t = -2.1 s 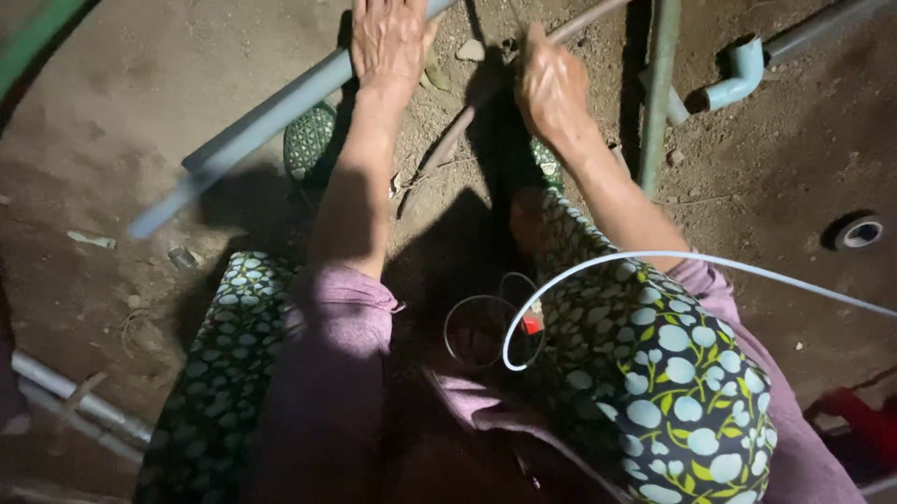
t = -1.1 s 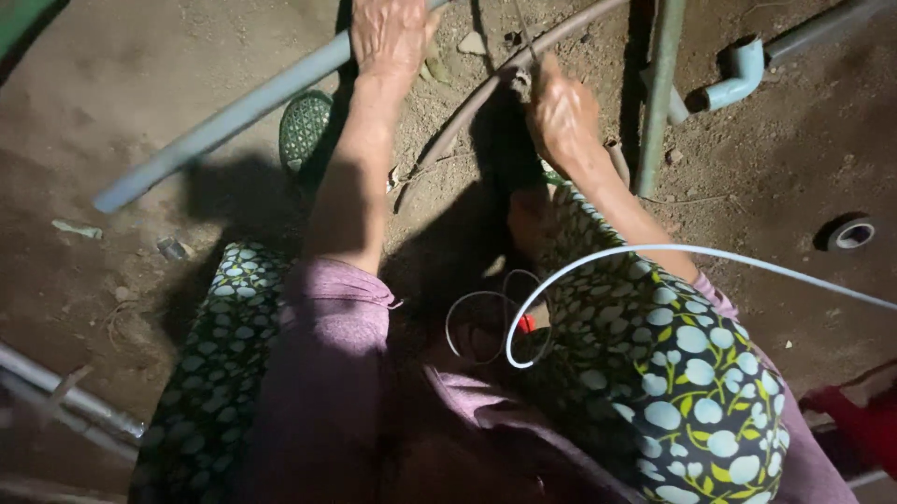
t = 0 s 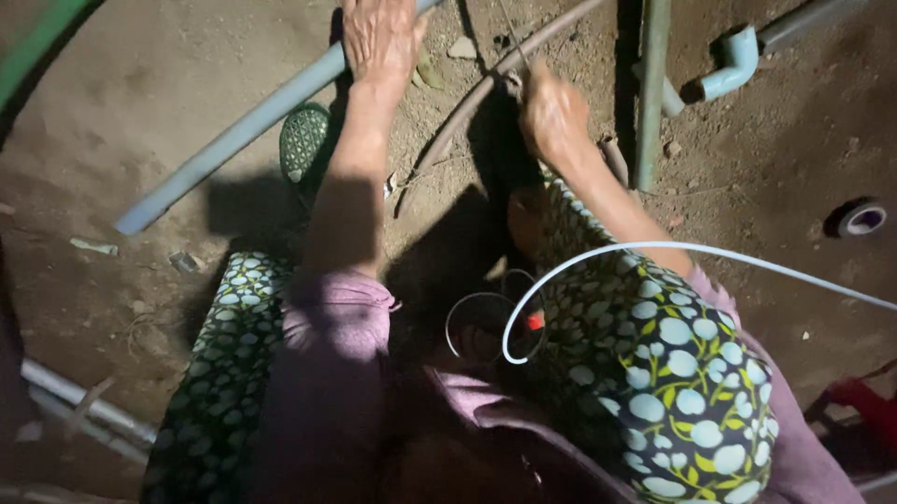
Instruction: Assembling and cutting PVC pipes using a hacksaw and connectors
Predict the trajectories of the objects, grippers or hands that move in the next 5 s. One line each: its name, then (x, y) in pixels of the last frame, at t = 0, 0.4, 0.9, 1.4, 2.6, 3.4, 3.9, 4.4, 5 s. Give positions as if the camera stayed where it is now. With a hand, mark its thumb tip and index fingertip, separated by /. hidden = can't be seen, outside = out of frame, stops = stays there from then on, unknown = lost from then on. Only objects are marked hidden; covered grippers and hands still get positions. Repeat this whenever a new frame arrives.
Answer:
light gray-blue PVC pipe: (301, 102) (309, 103) (305, 99) (315, 104) (322, 108) (317, 109) (322, 103) (319, 105) (317, 111)
hacksaw blade: (510, 28) (505, 33) (512, 30) (511, 28) (508, 4) (509, 12) outside outside (511, 22)
right hand: (538, 84)/(537, 80) (539, 85)/(535, 93) (553, 95)/(548, 108) (546, 95)/(546, 114) (530, 45)/(534, 55) (538, 58)/(536, 40) (535, 26)/(540, 32) (511, 16)/(519, 41) (542, 70)/(537, 89)

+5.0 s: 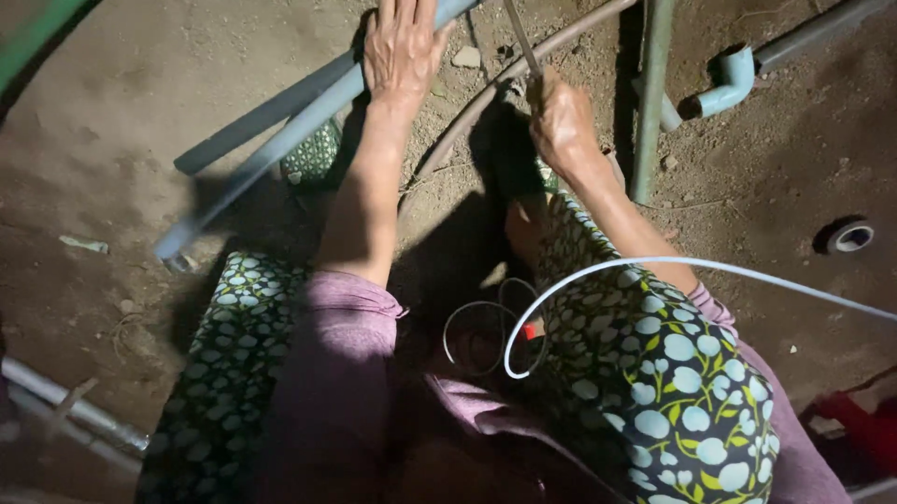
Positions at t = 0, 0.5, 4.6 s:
light gray-blue PVC pipe: (322, 112) (322, 110) (302, 101)
hacksaw blade: (519, 31) (530, 29) (588, 64)
right hand: (548, 79)/(542, 97) (548, 69)/(544, 82) (608, 134)/(595, 155)

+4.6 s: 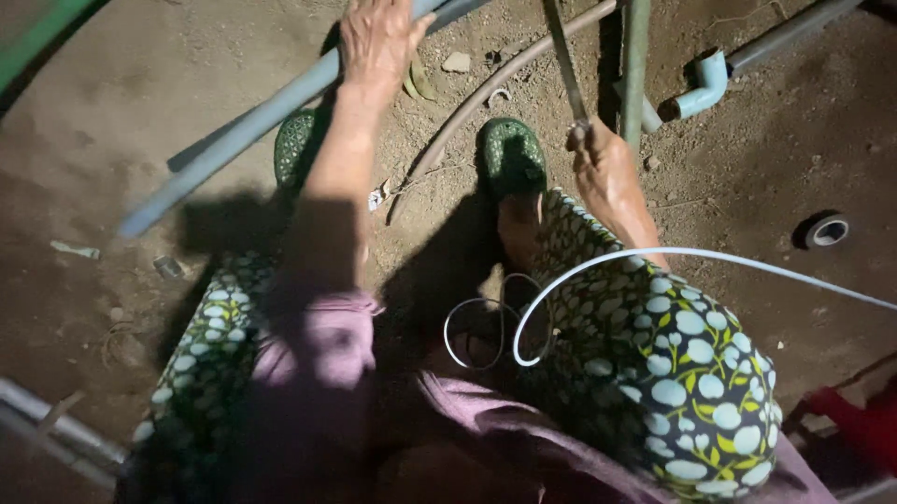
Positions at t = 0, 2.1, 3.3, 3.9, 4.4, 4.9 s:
light gray-blue PVC pipe: (287, 101) (229, 233) (313, 69) (302, 76) (299, 79) (291, 71)
hacksaw blade: (563, 59) hidden outside outside outside outside
left hand: (427, 13)/outside (335, 114)/(315, 84) outside outside outside outside
right hand: (585, 125)/(574, 145) outside (528, 8)/(530, 6) outside/(527, 1) outside (521, 7)/outside

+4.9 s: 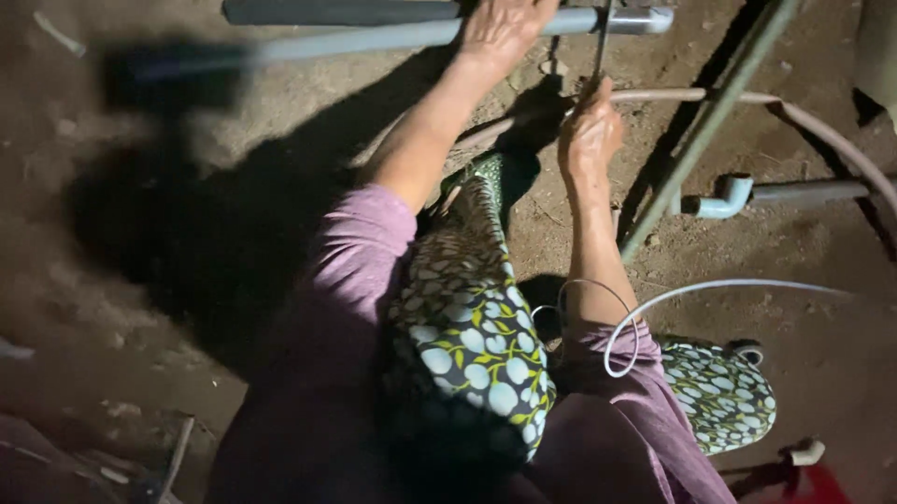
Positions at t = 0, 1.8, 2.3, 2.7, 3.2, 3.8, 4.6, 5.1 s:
light gray-blue PVC pipe: (378, 38) (397, 63) (402, 59) (393, 47) (414, 107) (398, 163) (527, 77) (394, 73)
hacksaw blade: (604, 35) (628, 37) (626, 34) (619, 38) (615, 57) (752, 116) (893, 311) outside
left hand: (529, 14)/(539, 3) (552, 36)/(563, 18) (556, 28)/(563, 18) (545, 33)/(555, 24) (539, 79)/(535, 53) (522, 111)/(506, 102) (526, 126)/(518, 95) (508, 40)/(527, 5)
right hand: (591, 100)/(597, 87) (616, 98)/(616, 97) (607, 93)/(612, 87) (606, 95)/(594, 97) (600, 108)/(601, 104) (764, 146)/(731, 155) outside outside

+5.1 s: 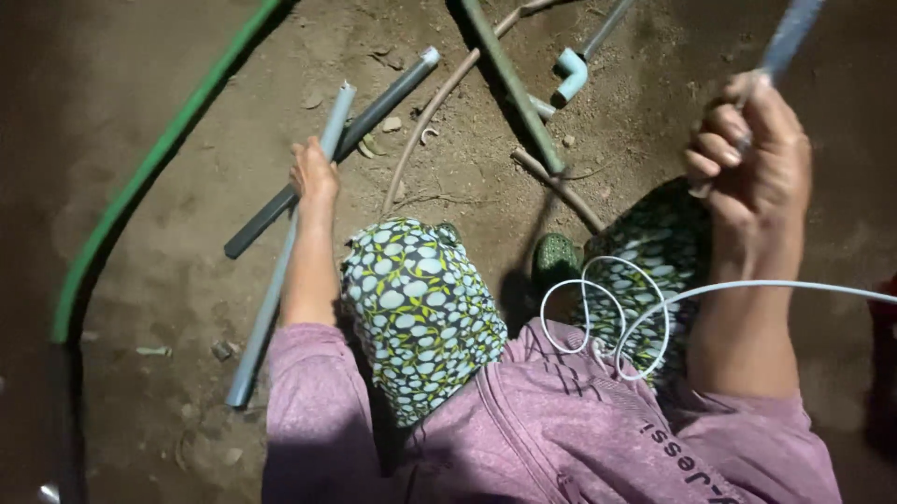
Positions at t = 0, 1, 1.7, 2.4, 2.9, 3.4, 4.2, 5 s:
light gray-blue PVC pipe: (290, 245) (341, 183) (236, 241) (213, 249) (254, 188) (322, 173) (330, 169) (324, 173)
hacksaw blade: (792, 35) (798, 56) hidden hidden hidden (565, 52) (460, 73) (457, 76)
dark gray pipe with pale tip: (343, 144) (421, 101) (416, 140) stops
left hand: (329, 165)/(318, 142) (402, 144)/(404, 109) (263, 241)/(232, 219) (235, 254)/(203, 229) (271, 194)/(246, 161) (394, 124)/(383, 102) (416, 116)/(399, 101) (420, 100)/(399, 93)
right hand: (768, 78)/(742, 91) (780, 85)/(750, 103) (769, 164)/(765, 184) (893, 287)/(840, 259) (742, 146)/(734, 133) (562, 88)/(550, 102) (483, 117)/(484, 116) (488, 126)/(487, 122)

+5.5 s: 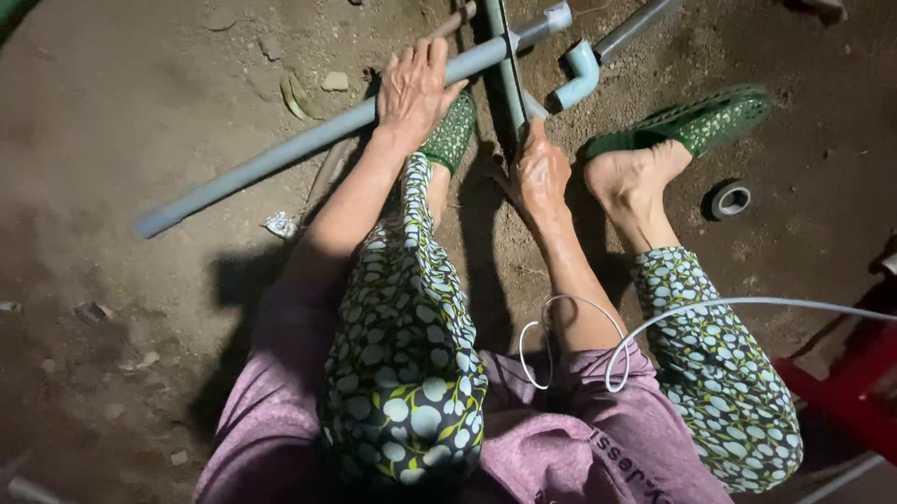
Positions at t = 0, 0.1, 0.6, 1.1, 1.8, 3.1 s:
light gray-blue PVC pipe: (325, 134) (326, 129) (327, 127) (346, 138) (332, 135) (324, 118)
left hand: (459, 73)/(436, 49) (461, 75)/(438, 55) (454, 80)/(442, 64) (443, 85)/(445, 53) (437, 84)/(437, 56) (437, 80)/(450, 29)
right hand: (530, 137)/(531, 121) (531, 133)/(530, 128) (535, 132)/(536, 122) (531, 108)/(525, 115) (527, 116)/(525, 116) (533, 132)/(532, 123)

